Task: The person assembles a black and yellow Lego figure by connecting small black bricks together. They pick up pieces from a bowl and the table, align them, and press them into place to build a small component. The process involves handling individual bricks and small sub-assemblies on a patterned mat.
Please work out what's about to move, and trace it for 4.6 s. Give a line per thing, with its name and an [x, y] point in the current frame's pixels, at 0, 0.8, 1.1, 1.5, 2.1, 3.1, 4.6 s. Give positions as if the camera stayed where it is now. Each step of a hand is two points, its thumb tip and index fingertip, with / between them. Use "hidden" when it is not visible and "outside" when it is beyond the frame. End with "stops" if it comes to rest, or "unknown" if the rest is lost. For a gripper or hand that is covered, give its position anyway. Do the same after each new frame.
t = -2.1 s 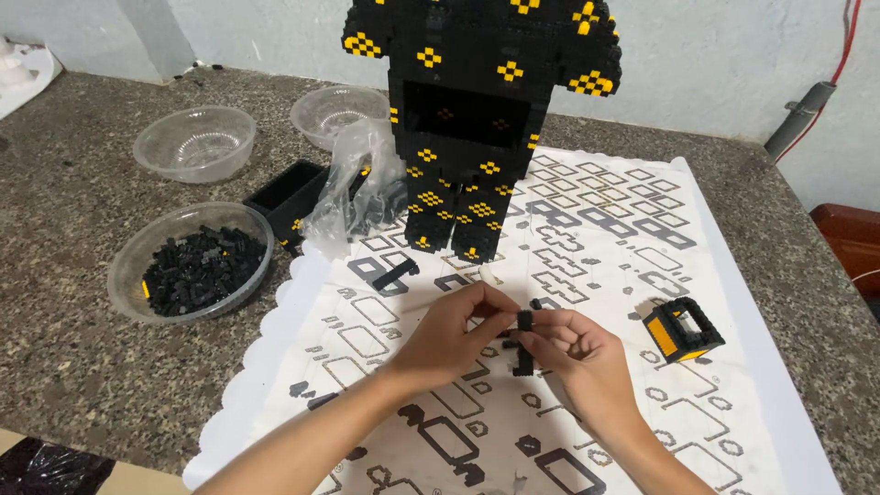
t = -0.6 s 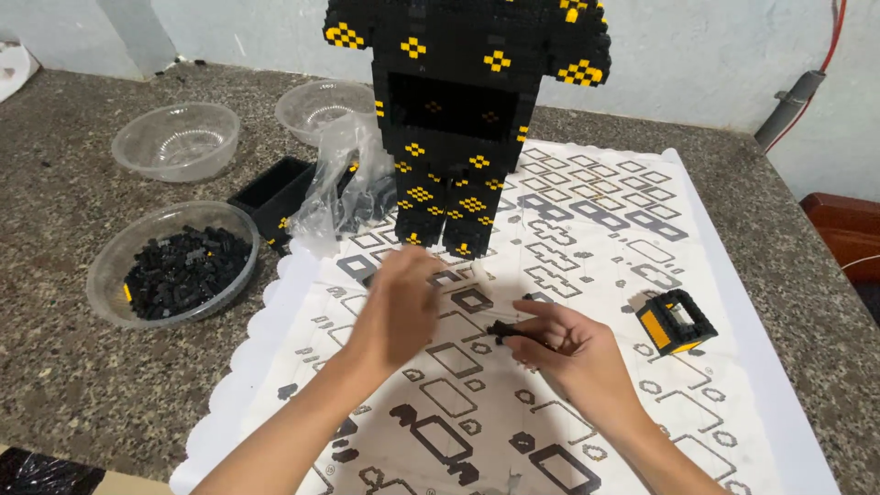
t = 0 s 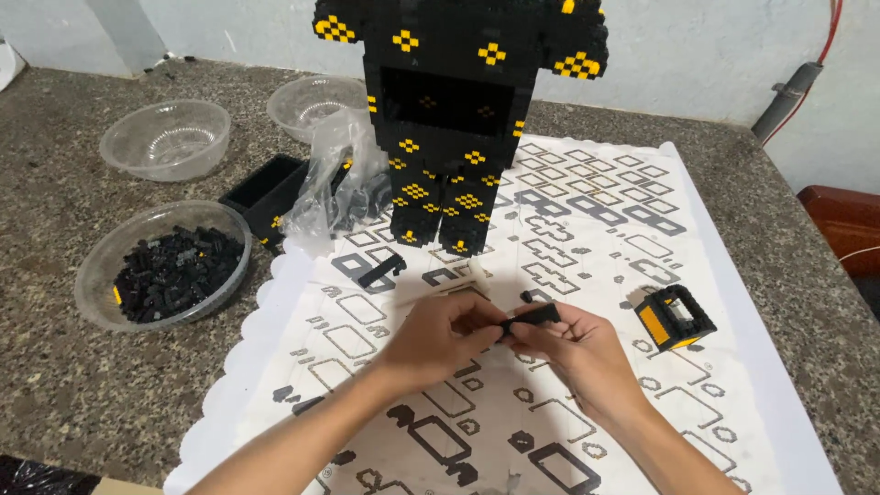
small black brick sub-assembly: [531, 318] [521, 325] [520, 326] [528, 321] [526, 326] [524, 329] [517, 330]
left hand: [498, 332]/[506, 325] [496, 338]/[502, 349] [496, 337]/[502, 340] [497, 323]/[505, 321] [493, 328]/[500, 325] [491, 331]/[500, 335] [492, 346]/[495, 350]

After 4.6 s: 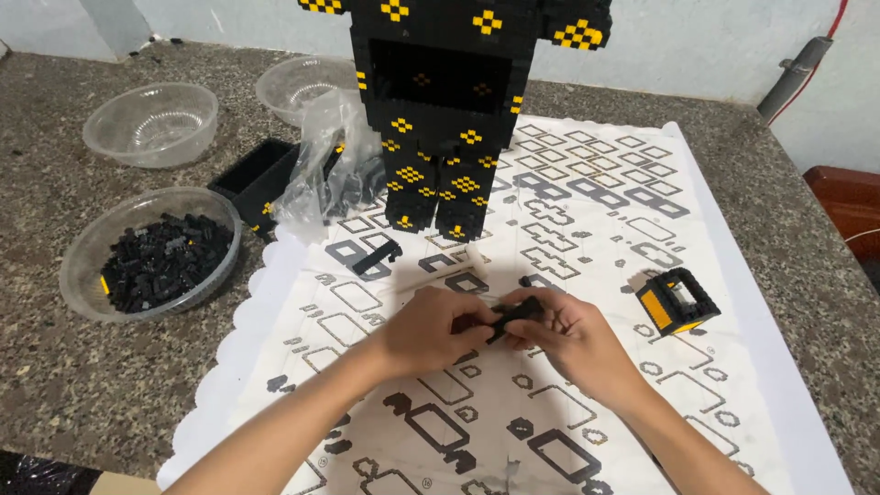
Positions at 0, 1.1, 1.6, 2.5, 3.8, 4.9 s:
small black brick sub-assembly: [516, 316] [530, 314] [526, 306] [532, 299] [531, 320] [570, 308]
left hand: [490, 332]/[493, 336] [484, 322]/[499, 324] [512, 310]/[512, 348] [499, 314]/[511, 315] [500, 308]/[501, 302] [475, 300]/[488, 288]
right hand: [512, 324]/[499, 303] [511, 326]/[506, 310] [515, 311]/[499, 306] [519, 309]/[509, 306] [513, 318]/[504, 330] [543, 295]/[546, 324]

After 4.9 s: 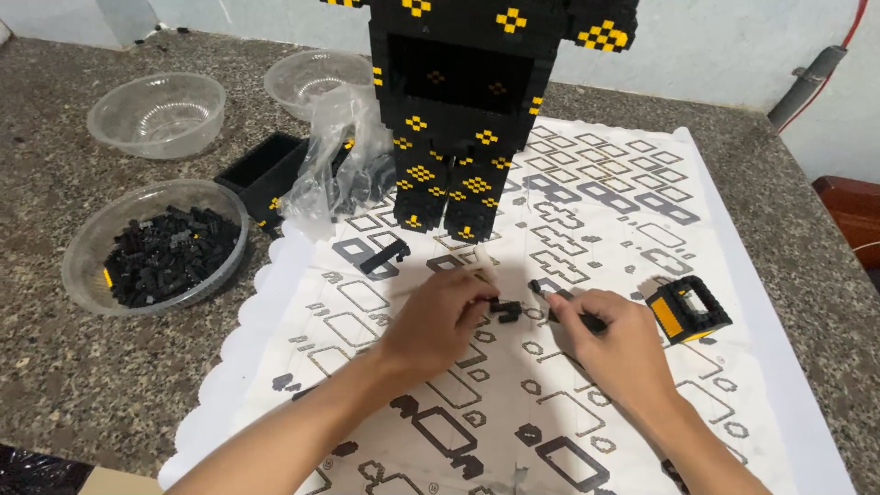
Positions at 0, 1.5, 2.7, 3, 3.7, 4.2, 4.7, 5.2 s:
small black brick sub-assembly: [580, 313] [547, 302] [518, 306] [520, 303] [534, 303] stops
small black brick piece: [505, 311] [499, 291] hidden hidden hidden hidden hidden hidden
left hand: [484, 303]/[496, 291] [496, 291]/[512, 278] [504, 296]/[508, 291] [506, 294]/[507, 289] [515, 305]/[513, 305] [511, 305]/[509, 304] [513, 304]/[521, 285] [513, 304]/[521, 285]
right hand: [553, 300]/[555, 329] [532, 310]/[530, 290] [520, 323]/[515, 291] [519, 330]/[516, 290] [540, 328]/[532, 287] [544, 318]/[533, 288] stops

